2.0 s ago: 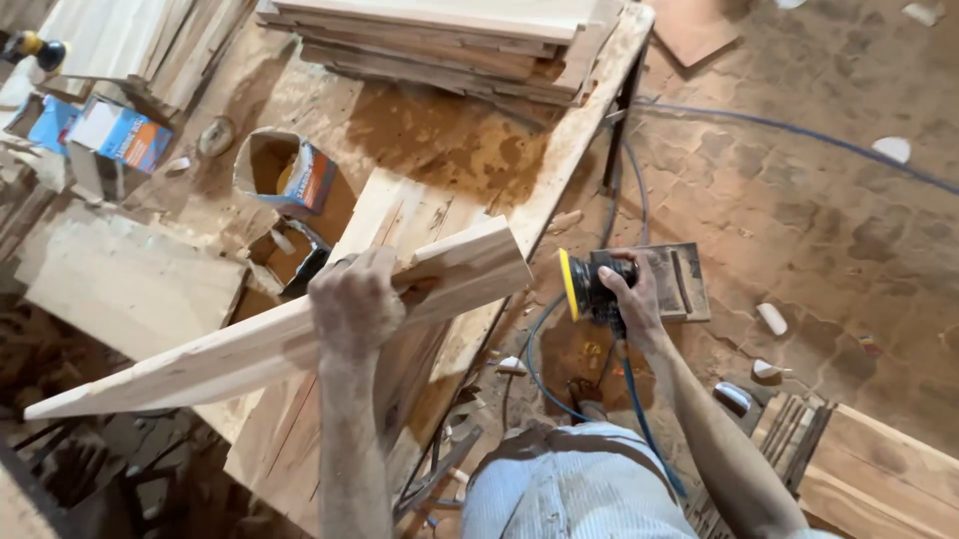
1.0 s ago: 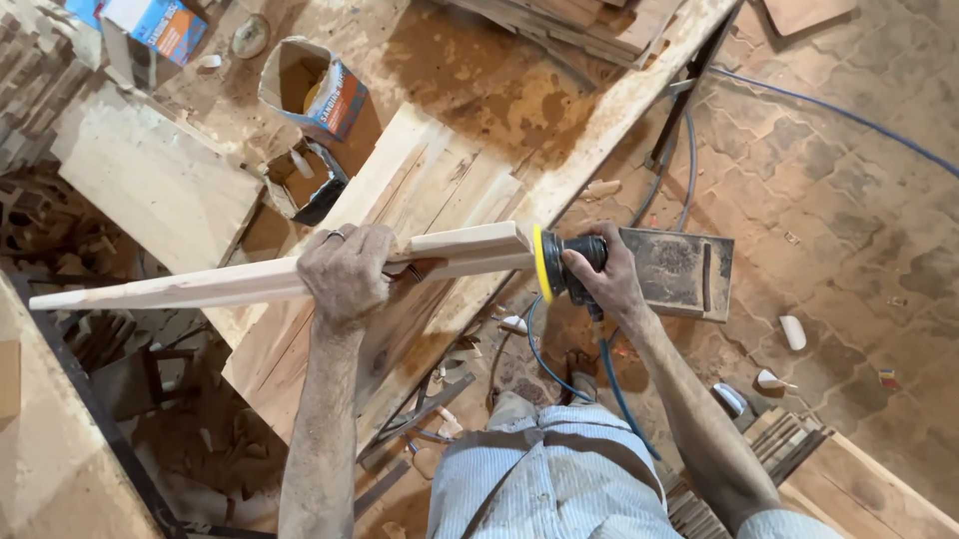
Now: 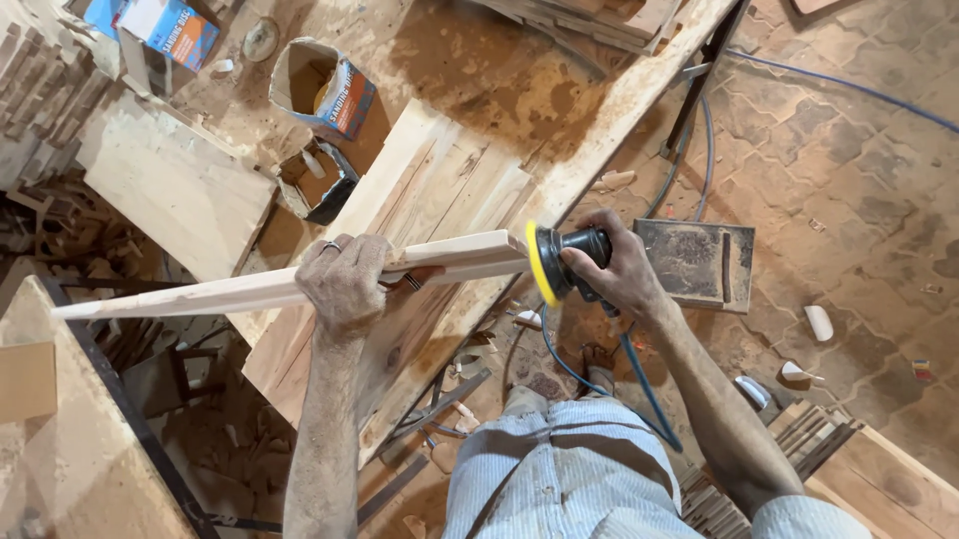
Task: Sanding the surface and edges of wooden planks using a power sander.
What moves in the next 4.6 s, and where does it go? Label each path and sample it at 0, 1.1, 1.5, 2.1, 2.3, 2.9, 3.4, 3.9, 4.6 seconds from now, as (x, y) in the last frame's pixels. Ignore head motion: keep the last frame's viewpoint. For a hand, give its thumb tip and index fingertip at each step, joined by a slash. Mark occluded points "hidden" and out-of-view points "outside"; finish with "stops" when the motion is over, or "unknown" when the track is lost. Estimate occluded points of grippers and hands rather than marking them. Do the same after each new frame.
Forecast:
long light wooden plank: (297, 286) (299, 292) (296, 294) (291, 297) (289, 300) (291, 292) (299, 319) (293, 337) (177, 253)
black and yellow power sander with hose: (566, 259) (558, 258) (558, 256) (546, 255) (545, 254) (559, 232) (553, 261) (546, 260) (632, 285)
left hand: (443, 268)/(387, 263) (441, 275)/(382, 267) (441, 277)/(381, 271) (438, 279)/(380, 273) (436, 280)/(378, 274) (408, 260)/(389, 275) (440, 264)/(387, 262) (411, 265)/(388, 259) outside
right hand: (569, 253)/(583, 228) (556, 263)/(575, 225) (548, 292)/(571, 224) (538, 307)/(562, 222) (536, 305)/(561, 221) (543, 202)/(548, 206) (564, 255)/(578, 246) (548, 260)/(577, 246) (633, 281)/(678, 261)

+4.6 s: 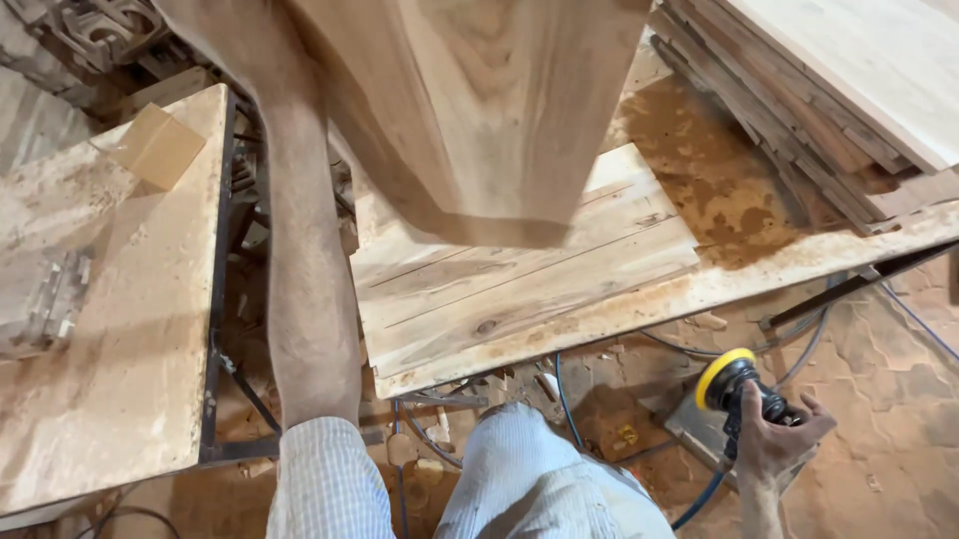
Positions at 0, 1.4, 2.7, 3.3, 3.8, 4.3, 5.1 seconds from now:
long light wooden plank: (472, 105) (482, 211) (493, 168) (487, 172) (490, 171) (492, 174) (489, 179)
black and yellow power sander with hose: (742, 391) (725, 412) (672, 321) (683, 302) (689, 294) (687, 301) (704, 289)
left hand: outside (417, 138)/(410, 153) (521, 164)/(513, 187) (519, 158)/(514, 183) (517, 162)/(507, 184) (517, 165)/(508, 183) (519, 170)/(515, 189)
right hand: (749, 387)/(803, 400) (731, 406)/(771, 409) (651, 339)/(701, 312) (665, 325)/(713, 288) (667, 318)/(724, 283) (666, 320)/(719, 292) (676, 316)/(731, 273)

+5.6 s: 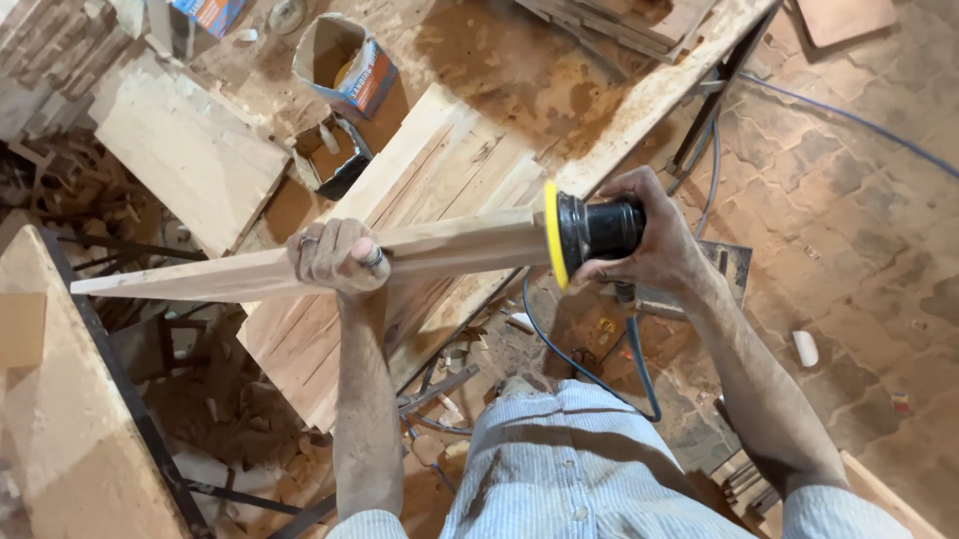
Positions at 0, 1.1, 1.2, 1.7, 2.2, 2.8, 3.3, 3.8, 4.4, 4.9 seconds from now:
long light wooden plank: (322, 264) (300, 267) (301, 266) (318, 264) (311, 268) (311, 306) (297, 316) (280, 320) (266, 325) (273, 326)
black and yellow power sander with hose: (590, 232) (602, 264) (603, 278) (584, 250) (567, 154) (603, 230) (520, 67) (422, 99) (396, 83) (383, 114)
left hand: (355, 239)/(363, 247) (359, 235)/(372, 246) (361, 230)/(371, 242) (388, 182)/(379, 203) (382, 175)/(372, 196) (372, 262)/(313, 265) (333, 236)/(302, 250) (300, 237)/(294, 252) (321, 233)/(294, 258) (325, 229)/(295, 257)
right hand: (577, 277)/(604, 193) (576, 232)/(581, 243) (580, 250)/(584, 256) (588, 254)/(613, 251) (573, 162)/(605, 159) (600, 223)/(657, 201) (533, 79)/outside (388, 88)/(415, 45) (363, 66)/(377, 44) (351, 95)/(353, 85)

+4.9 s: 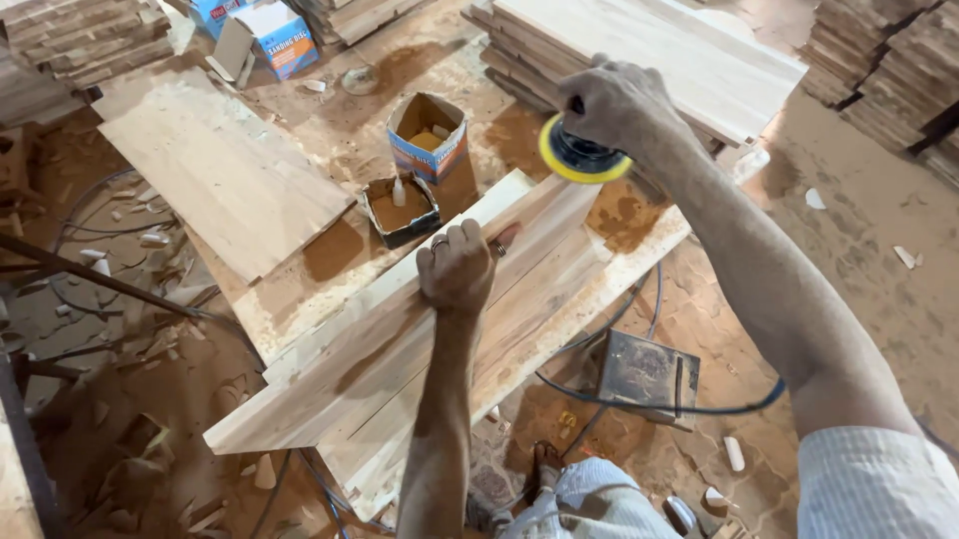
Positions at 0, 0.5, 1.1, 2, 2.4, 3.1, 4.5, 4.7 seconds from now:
long light wooden plank: (423, 314) (417, 309) (425, 312) (452, 288) (439, 286) (439, 283) (426, 285) (424, 279)
black and yellow power sander with hose: (587, 141) (632, 124) (551, 167) (623, 140) (601, 153) (540, 188) (574, 156) (614, 127)
left hand: (519, 225)/(469, 247) (518, 225)/(468, 246) (516, 222)/(467, 238) (331, 365)/(266, 385) (311, 369)/(265, 383) (279, 379)/(257, 392) stops
right hand: (567, 118)/(566, 111) (609, 99)/(617, 90) (523, 147)/(522, 134) (602, 124)/(606, 108) (564, 173)/(574, 122) (502, 216)/(519, 165) (540, 169)/(561, 123) (578, 136)/(605, 102)

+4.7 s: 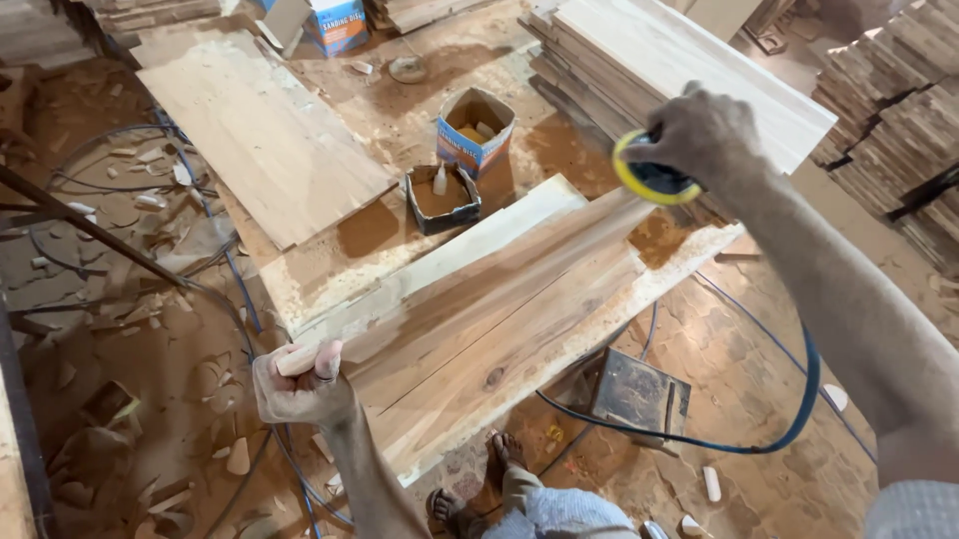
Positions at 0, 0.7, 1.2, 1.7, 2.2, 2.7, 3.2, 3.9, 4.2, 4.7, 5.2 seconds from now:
long light wooden plank: (482, 273) (476, 272) (484, 270) (477, 266) (494, 264) (469, 266) (469, 263) (466, 268) (460, 273) stops
black and yellow power sander with hose: (662, 162) (556, 197) (609, 172) (509, 213) (457, 244) (518, 220) (468, 236) (425, 267) (399, 280) (323, 329) (362, 312)
left hand: (342, 347)/(301, 360) (340, 339)/(307, 353) (334, 343)/(308, 351) (339, 333)/(304, 347) (339, 343)/(305, 348) (335, 341)/(289, 340) (330, 340)/(293, 342) (337, 338)/(289, 345) (335, 339)/(291, 343) (329, 345)/(289, 345) (332, 349)/(294, 352)
right hand: (630, 165)/(655, 140) (514, 211)/(537, 165) (579, 183)/(597, 148) (473, 233)/(492, 182) (430, 275)/(425, 215) (520, 262)/(495, 209) (464, 280)/(441, 219) (424, 320)/(401, 258) (402, 328)/(379, 259) (322, 389)/(292, 321) (365, 368)/(341, 299)

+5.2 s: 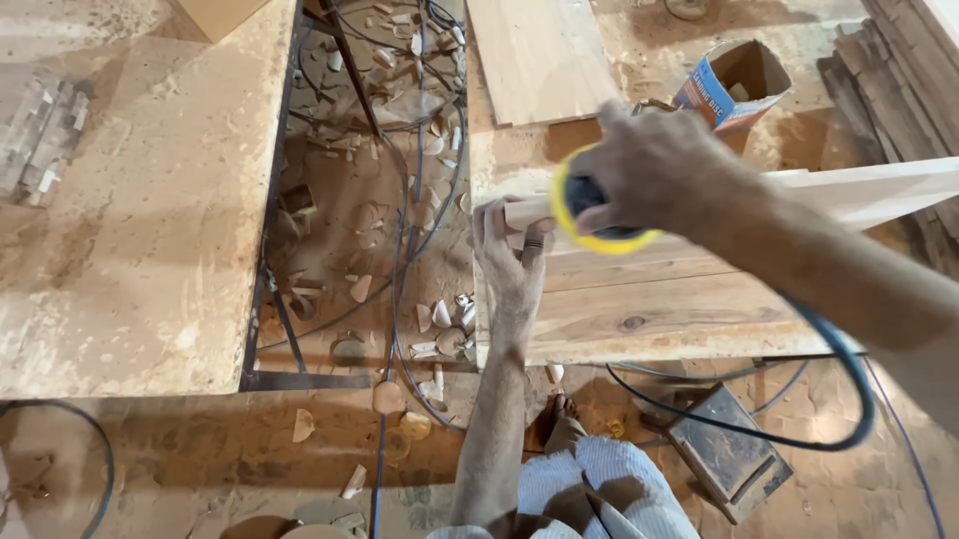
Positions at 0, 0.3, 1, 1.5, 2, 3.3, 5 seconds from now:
long light wooden plank: (712, 213) (720, 210) (712, 211) (712, 221) (704, 261) (658, 227) (642, 217)
black and yellow power sander with hose: (607, 198) (688, 186) (621, 201) (538, 236) (716, 259) (925, 142) (927, 225)
left hand: (554, 217)/(519, 204) (560, 219)/(522, 204) (548, 221)/(521, 206) (532, 255)/(469, 236) (498, 297)/(470, 286) (464, 230)/(455, 256) (437, 224)/(411, 222)
right hand: (584, 244)/(590, 180) (648, 223)/(653, 163) (594, 245)/(605, 179) (523, 276)/(507, 223) (691, 287)/(680, 234) (933, 122)/(945, 112) (908, 214)/(954, 189)

